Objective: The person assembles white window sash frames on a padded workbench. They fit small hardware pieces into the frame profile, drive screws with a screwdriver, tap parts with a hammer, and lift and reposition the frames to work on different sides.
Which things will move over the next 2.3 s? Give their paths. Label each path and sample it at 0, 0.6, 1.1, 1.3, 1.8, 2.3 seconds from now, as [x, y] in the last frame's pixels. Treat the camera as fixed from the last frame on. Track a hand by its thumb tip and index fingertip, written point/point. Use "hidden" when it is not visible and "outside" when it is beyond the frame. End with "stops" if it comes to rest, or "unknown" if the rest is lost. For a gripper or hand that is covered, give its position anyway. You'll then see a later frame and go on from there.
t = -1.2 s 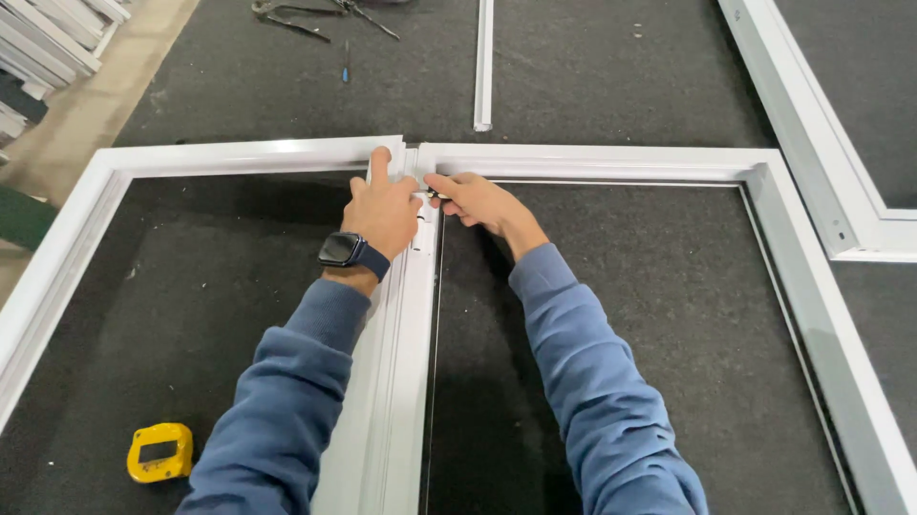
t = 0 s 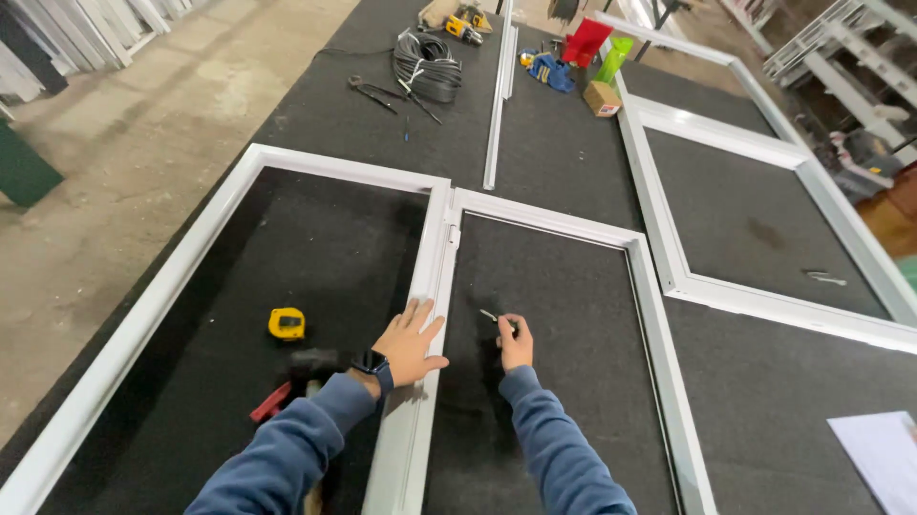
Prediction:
small black-handled metal tool: [497, 319] [444, 423] [246, 342] [261, 346] [306, 308] [459, 197]
left hand: [437, 360]/[435, 316] outside/[132, 489] outside outside [182, 116]/[207, 120] [439, 131]/[448, 136]
right hand: [500, 319]/[501, 319] [469, 431]/[459, 427] [261, 345]/[262, 342] [270, 349]/[269, 346] [326, 306]/[332, 302] [471, 193]/[475, 197]

